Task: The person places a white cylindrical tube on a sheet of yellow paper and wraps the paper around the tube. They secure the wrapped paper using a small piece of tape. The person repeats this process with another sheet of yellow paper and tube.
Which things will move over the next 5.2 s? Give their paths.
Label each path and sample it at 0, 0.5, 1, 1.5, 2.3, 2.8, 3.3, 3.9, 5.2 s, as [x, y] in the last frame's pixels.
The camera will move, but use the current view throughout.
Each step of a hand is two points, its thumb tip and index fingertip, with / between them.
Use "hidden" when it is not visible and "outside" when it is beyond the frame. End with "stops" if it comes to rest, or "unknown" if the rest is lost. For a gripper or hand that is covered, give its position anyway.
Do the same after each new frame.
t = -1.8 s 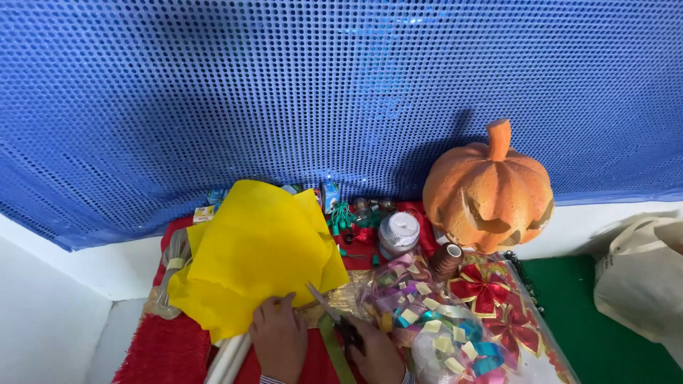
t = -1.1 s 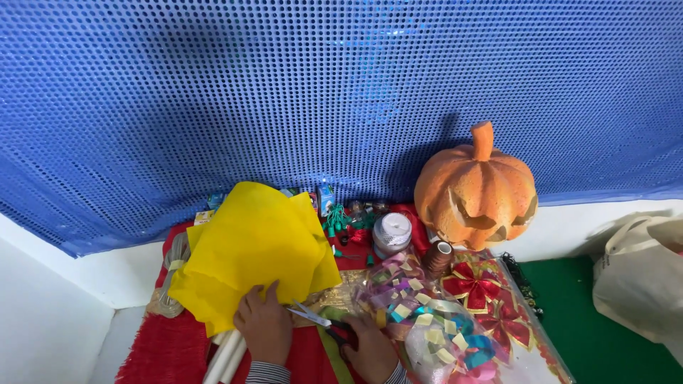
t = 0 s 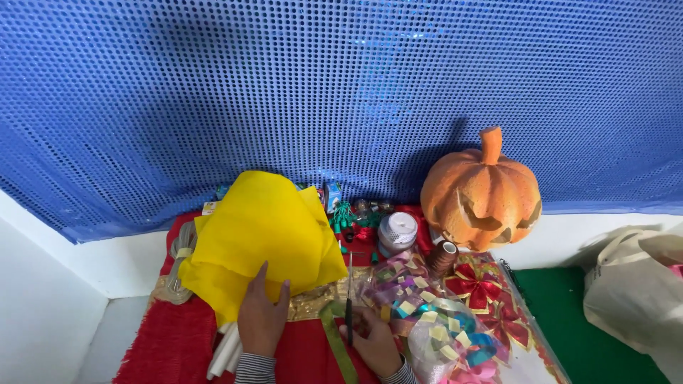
black-handled scissors: [349, 303] [352, 304] [355, 301] [346, 305] [343, 307] [355, 303] [358, 303] [360, 305] [369, 296]
white cylindrical tube: [235, 358] [235, 358] [235, 358] [235, 358] [235, 358] [272, 344] [276, 340] [270, 340] [288, 331]
rounded yellow paper sheet: [259, 235] [262, 236] [267, 249] stops
left hand: [287, 282]/[263, 262] [271, 284]/[255, 267] [259, 330]/[237, 309] [255, 344]/[235, 317] [266, 344]/[244, 321] [265, 344]/[245, 322] [266, 341]/[244, 323] [266, 342]/[246, 325] [286, 353]/[271, 347]
right hand: [341, 326]/[347, 309] [343, 324]/[348, 314] [346, 322]/[356, 304] [340, 330]/[350, 308] [343, 334]/[352, 303] [351, 327]/[365, 332] [354, 327]/[369, 337] [354, 327]/[370, 337] [365, 324]/[369, 321]

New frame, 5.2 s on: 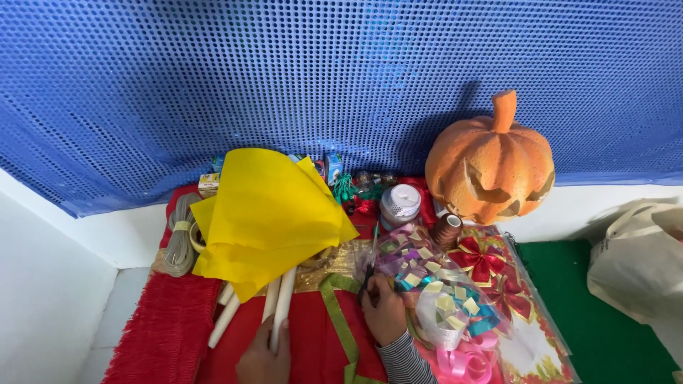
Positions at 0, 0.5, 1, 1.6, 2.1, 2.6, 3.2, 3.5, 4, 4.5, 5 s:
black-handled scissors: [370, 269] [368, 271] [363, 274] [354, 290] stops
green ribbon strip: [341, 325] [341, 325] [341, 325] [341, 325] [343, 344] [386, 131] [366, 181] [343, 217] stops
white cylindrical tube: [282, 307] [277, 317] [272, 319] [254, 333] [271, 332] [277, 333] [277, 330] [278, 330] [280, 329] [291, 325] [336, 254]
left hand: [287, 323]/[273, 317] [282, 324]/[266, 317] [278, 325]/[262, 317] [257, 351]/[241, 340] [268, 358]/[258, 347] [275, 363]/[263, 353] [275, 359]/[262, 346] [275, 359]/[263, 347] [278, 357]/[265, 345] [287, 353]/[276, 337] [332, 262]/[350, 252]
right hand: [367, 295]/[370, 292] [366, 297]/[374, 298] [362, 297]/[371, 303] [366, 313]/[366, 301] [353, 367]/[351, 361] [401, 96]/[404, 101] [371, 144]/[371, 150] [374, 139]/[376, 129] [379, 147]/[395, 160] [384, 145]/[394, 161] [364, 198]/[363, 187]

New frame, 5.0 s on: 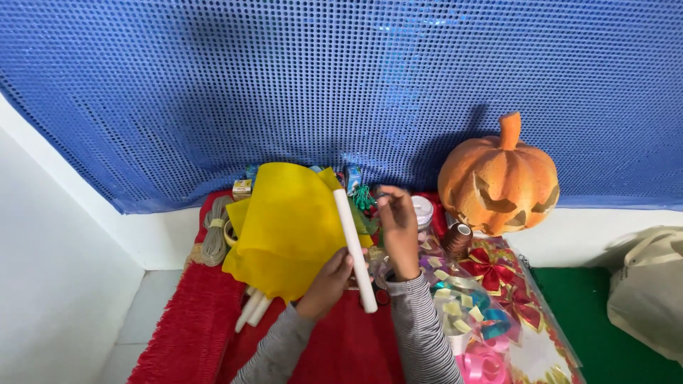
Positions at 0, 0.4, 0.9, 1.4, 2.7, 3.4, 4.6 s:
white cylindrical tube: [354, 251] [369, 260] [387, 239] [362, 243] [359, 266] [353, 266] [370, 264]
left hand: [351, 256]/[367, 250] [360, 252]/[373, 260] [345, 245]/[352, 241] [331, 238]/[328, 232] [358, 261]/[377, 256] [355, 263]/[363, 262] [321, 239]/[336, 243]
right hand: [382, 198]/[381, 189] [395, 226]/[391, 218] [440, 227]/[442, 211] [415, 236]/[416, 240] [421, 229]/[416, 249] [409, 232]/[407, 256] [435, 237]/[429, 258]

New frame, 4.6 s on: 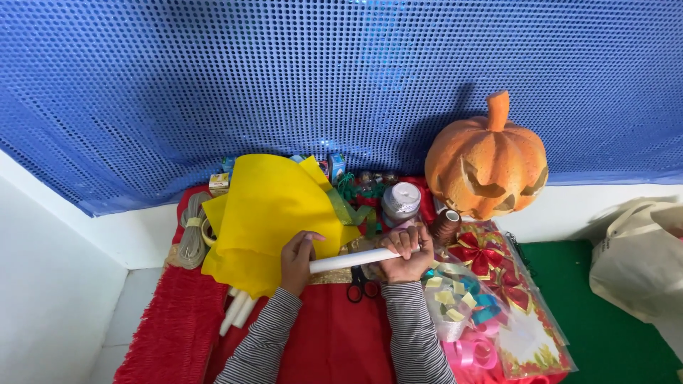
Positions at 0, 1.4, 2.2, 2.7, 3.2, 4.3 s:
white cylindrical tube: [357, 258] [357, 261] [361, 265] [371, 261] [369, 258] [390, 318]
rounded yellow paper sheet: [275, 222] [279, 198] [207, 254] [308, 311] [310, 327] [329, 335]
left hand: [305, 236]/[322, 239] [264, 231]/[262, 231] [270, 270]/[264, 296] [375, 341]/[373, 287] [352, 363]/[351, 350] outside/[331, 381]
right hand: [424, 227]/[417, 249] [416, 229]/[413, 248] [407, 228]/[404, 247] [406, 224]/[403, 243] [415, 226]/[409, 245] [472, 290]/[459, 319]

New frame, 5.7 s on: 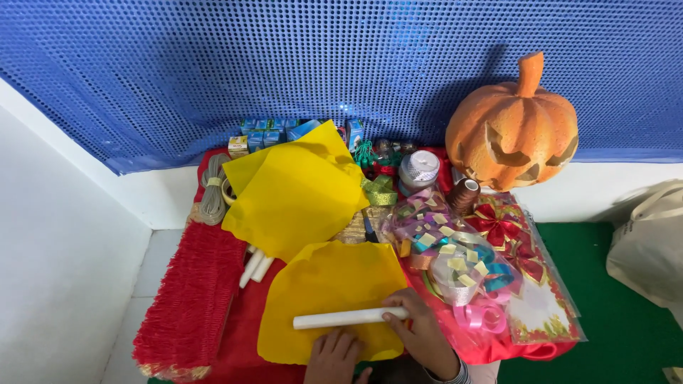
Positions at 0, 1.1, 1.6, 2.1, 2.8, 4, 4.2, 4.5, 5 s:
white cylindrical tube: [350, 317] [343, 321] [336, 320] [334, 287] [341, 298] stops
rounded yellow paper sheet: [336, 299] [344, 296] [342, 296] [338, 267] stops
left hand: [373, 366]/[362, 346] [341, 357]/[341, 319] [372, 357]/[349, 307] [363, 310]/[345, 273] [311, 321]/[305, 288] [293, 322]/[296, 293] stops
right hand: [384, 312]/[384, 305] [383, 325]/[372, 307] [361, 324]/[366, 288] [355, 270]/[361, 247] [391, 321]/[388, 284] [416, 310]/[411, 277] [418, 311]/[408, 277] [416, 311]/[402, 286] [406, 307]/[401, 298]

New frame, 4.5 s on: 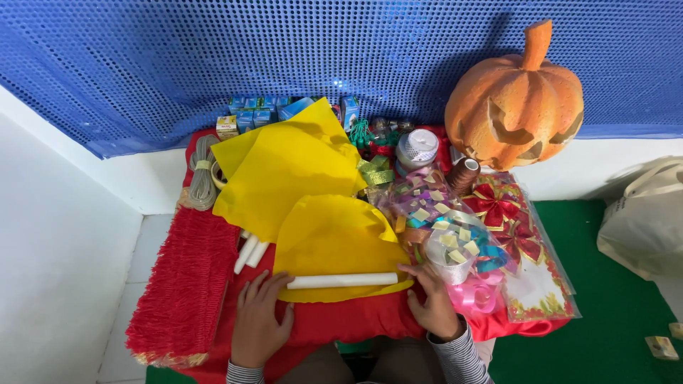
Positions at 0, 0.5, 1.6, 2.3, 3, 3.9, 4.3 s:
white cylindrical tube: [343, 281] [343, 281] [336, 280] [333, 291] [333, 288] [337, 285] [311, 302]
rounded yellow paper sheet: [339, 249] [339, 249] [339, 249] [327, 257] [340, 269] [335, 292] [332, 293]
left hand: [289, 305]/[291, 277] [290, 305]/[292, 277] [289, 305]/[291, 275] [286, 332]/[286, 319] [334, 346]/[329, 347] [266, 307]/[250, 285] [272, 314]/[258, 280]
right hand: [413, 292]/[399, 267] [403, 288]/[398, 280] [382, 293]/[375, 279] [353, 288]/[340, 278] [352, 301]/[348, 283] [351, 302]/[350, 286] [325, 315]/[322, 299]

